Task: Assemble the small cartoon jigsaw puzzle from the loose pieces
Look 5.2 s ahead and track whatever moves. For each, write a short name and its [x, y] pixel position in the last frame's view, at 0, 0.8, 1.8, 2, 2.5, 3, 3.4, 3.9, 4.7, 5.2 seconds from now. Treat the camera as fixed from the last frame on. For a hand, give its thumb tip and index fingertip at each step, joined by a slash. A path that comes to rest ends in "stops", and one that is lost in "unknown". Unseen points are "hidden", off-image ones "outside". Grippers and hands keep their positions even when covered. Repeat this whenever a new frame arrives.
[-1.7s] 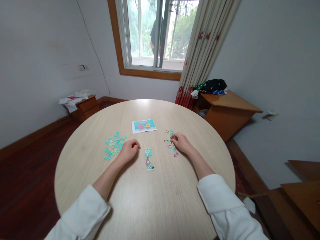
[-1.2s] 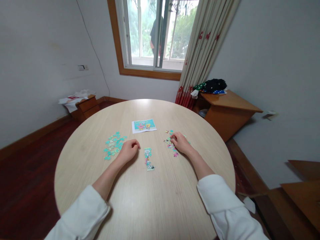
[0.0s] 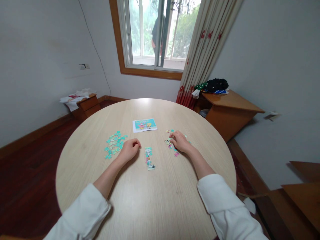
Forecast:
light green and turquoise puzzle piece: [170, 139] [170, 140] [171, 139] [170, 137] [152, 145] [151, 146] [150, 145] stops
left hand: [137, 146]/[140, 148] [136, 146]/[140, 148] [136, 146]/[140, 148] [136, 144]/[139, 146] [149, 148]/[151, 143] [151, 149]/[151, 146] [149, 147]/[150, 146] [149, 147]/[150, 145] [150, 148]/[150, 145] [147, 147]/[147, 146]
right hand: [171, 140]/[169, 139] [171, 141]/[169, 139] [171, 141]/[172, 142] [168, 139]/[170, 141] [154, 143]/[155, 151] [153, 143]/[157, 151] [153, 144]/[155, 151] [153, 144]/[153, 151] [152, 146]/[151, 147] [152, 147]/[150, 148]

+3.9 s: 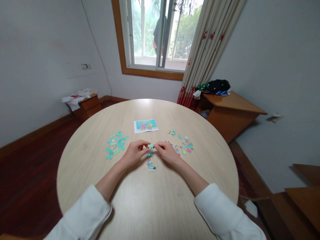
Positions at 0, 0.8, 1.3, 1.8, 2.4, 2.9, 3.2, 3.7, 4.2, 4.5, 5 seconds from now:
light green and turquoise puzzle piece: [151, 146] [150, 146] [149, 148] [146, 149] stops
left hand: [150, 149]/[151, 146] [151, 149]/[151, 146] [148, 148]/[148, 147] [145, 148]/[145, 149] [144, 149]/[144, 150] stops
right hand: [154, 145]/[154, 152] [153, 147]/[152, 148] [153, 148]/[151, 149] [153, 153]/[151, 152] stops

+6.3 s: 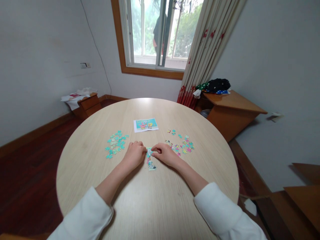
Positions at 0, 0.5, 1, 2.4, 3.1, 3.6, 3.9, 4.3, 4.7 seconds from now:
turquoise patterned puzzle piece: hidden hidden hidden hidden [146, 139] [150, 146] stops
left hand: [144, 151]/[147, 153] [140, 149]/[146, 150] [138, 145]/[144, 146] [152, 149]/[155, 146] [147, 141]/[148, 143] [152, 146]/[154, 145] [153, 148]/[153, 144] stops
right hand: [152, 154]/[151, 152] [155, 146]/[152, 146] [158, 143]/[156, 136] [155, 148]/[151, 139] [154, 146]/[149, 142] [155, 144]/[151, 144] [155, 145]/[151, 146] stops

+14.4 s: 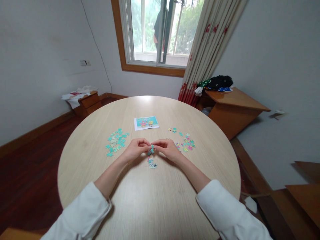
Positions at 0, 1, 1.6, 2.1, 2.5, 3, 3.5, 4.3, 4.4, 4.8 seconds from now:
turquoise patterned puzzle piece: [153, 147] [152, 151] [151, 153] [151, 154] [151, 154] stops
left hand: [154, 147]/[151, 148] [149, 143]/[147, 143] stops
right hand: [152, 147]/[150, 146] [154, 153]/[150, 152] stops

